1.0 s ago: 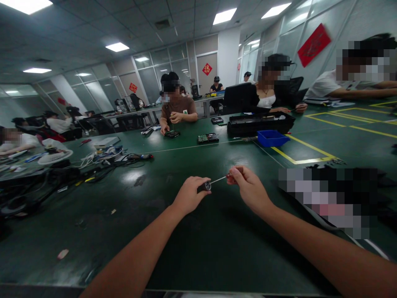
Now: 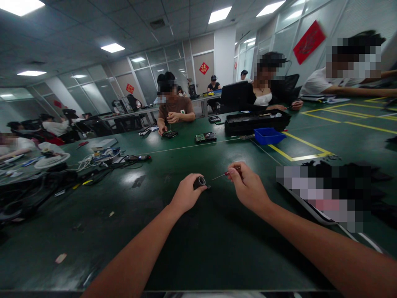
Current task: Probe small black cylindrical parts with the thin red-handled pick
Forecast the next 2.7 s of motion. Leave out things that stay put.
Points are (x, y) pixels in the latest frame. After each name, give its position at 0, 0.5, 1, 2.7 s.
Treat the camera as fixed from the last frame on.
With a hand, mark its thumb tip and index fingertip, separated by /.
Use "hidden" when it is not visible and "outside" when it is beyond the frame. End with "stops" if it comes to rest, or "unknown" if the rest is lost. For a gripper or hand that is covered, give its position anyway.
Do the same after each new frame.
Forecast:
black cylindrical part: (199, 182) (198, 182) (206, 184) (47, 211)
left hand: (205, 186)/(204, 178) (207, 184)/(204, 183) (214, 188)/(212, 184) (54, 205)/(52, 201)

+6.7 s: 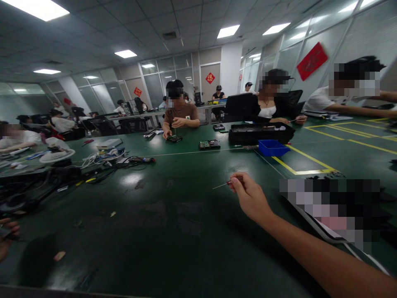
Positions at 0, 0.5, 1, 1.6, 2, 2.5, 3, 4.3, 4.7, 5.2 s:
black cylindrical part: hidden hidden (165, 177) (202, 191) (204, 189) (206, 193) (207, 190) (206, 193) stops
small round metal-rimmed cap: hidden hidden (166, 177) (204, 191) (206, 189) stops
right hand: (233, 178)/(230, 180) (229, 180)/(226, 182) (227, 184)/(223, 181) (230, 181)/(225, 180) (230, 181)/(225, 180) (230, 182)/(226, 186) (237, 172)/(233, 178) (231, 181)/(226, 181) (232, 175)/(230, 178) (233, 176)/(229, 180)

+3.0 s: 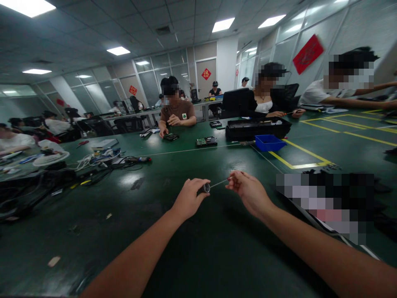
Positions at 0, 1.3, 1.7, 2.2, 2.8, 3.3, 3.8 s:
thin red-handled pick: (230, 179) (224, 185) (225, 180) stops
black cylindrical part: (204, 188) (203, 191) (202, 188) (201, 190) (205, 191) (196, 184) (204, 189)
left hand: (207, 194)/(211, 182) (208, 197)/(211, 186) (207, 193)/(210, 181) (205, 194)/(209, 183) (209, 196)/(212, 186) (206, 186)/(202, 185) (208, 194)/(206, 191)
right hand: (233, 170)/(229, 176) (227, 178)/(222, 179) (228, 173)/(226, 176) (230, 173)/(226, 178) (227, 178)/(225, 181) (230, 175)/(227, 178) (230, 176)/(226, 178)

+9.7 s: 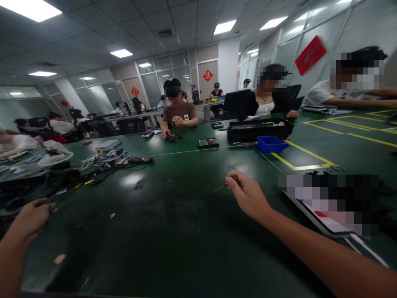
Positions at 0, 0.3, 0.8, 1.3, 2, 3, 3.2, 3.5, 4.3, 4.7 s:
black cylindrical part: (50, 209) (123, 184) (162, 187) (202, 189) (204, 189) stops
small round metal-rimmed cap: hidden hidden hidden (205, 188) (208, 188) (208, 189) (209, 190) (208, 188) (209, 192) (218, 198)
left hand: (58, 199)/(59, 190) (127, 177)/(127, 170) (211, 192)/(219, 188) (207, 193)/(210, 185) (210, 195)/(212, 184) (211, 196)/(212, 183) (212, 197)/(212, 184) (211, 194)/(211, 182) (211, 197)/(213, 185) (212, 197)/(213, 185)

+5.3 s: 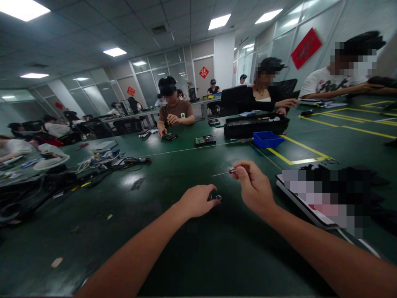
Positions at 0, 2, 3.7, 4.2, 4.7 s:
thin red-handled pick: (231, 171) (225, 176) (225, 176) (224, 177) (223, 181)
right hand: (238, 167)/(234, 168) (231, 171)/(227, 171) (230, 171)/(226, 172) (229, 172)/(225, 172) (225, 174)/(222, 177)

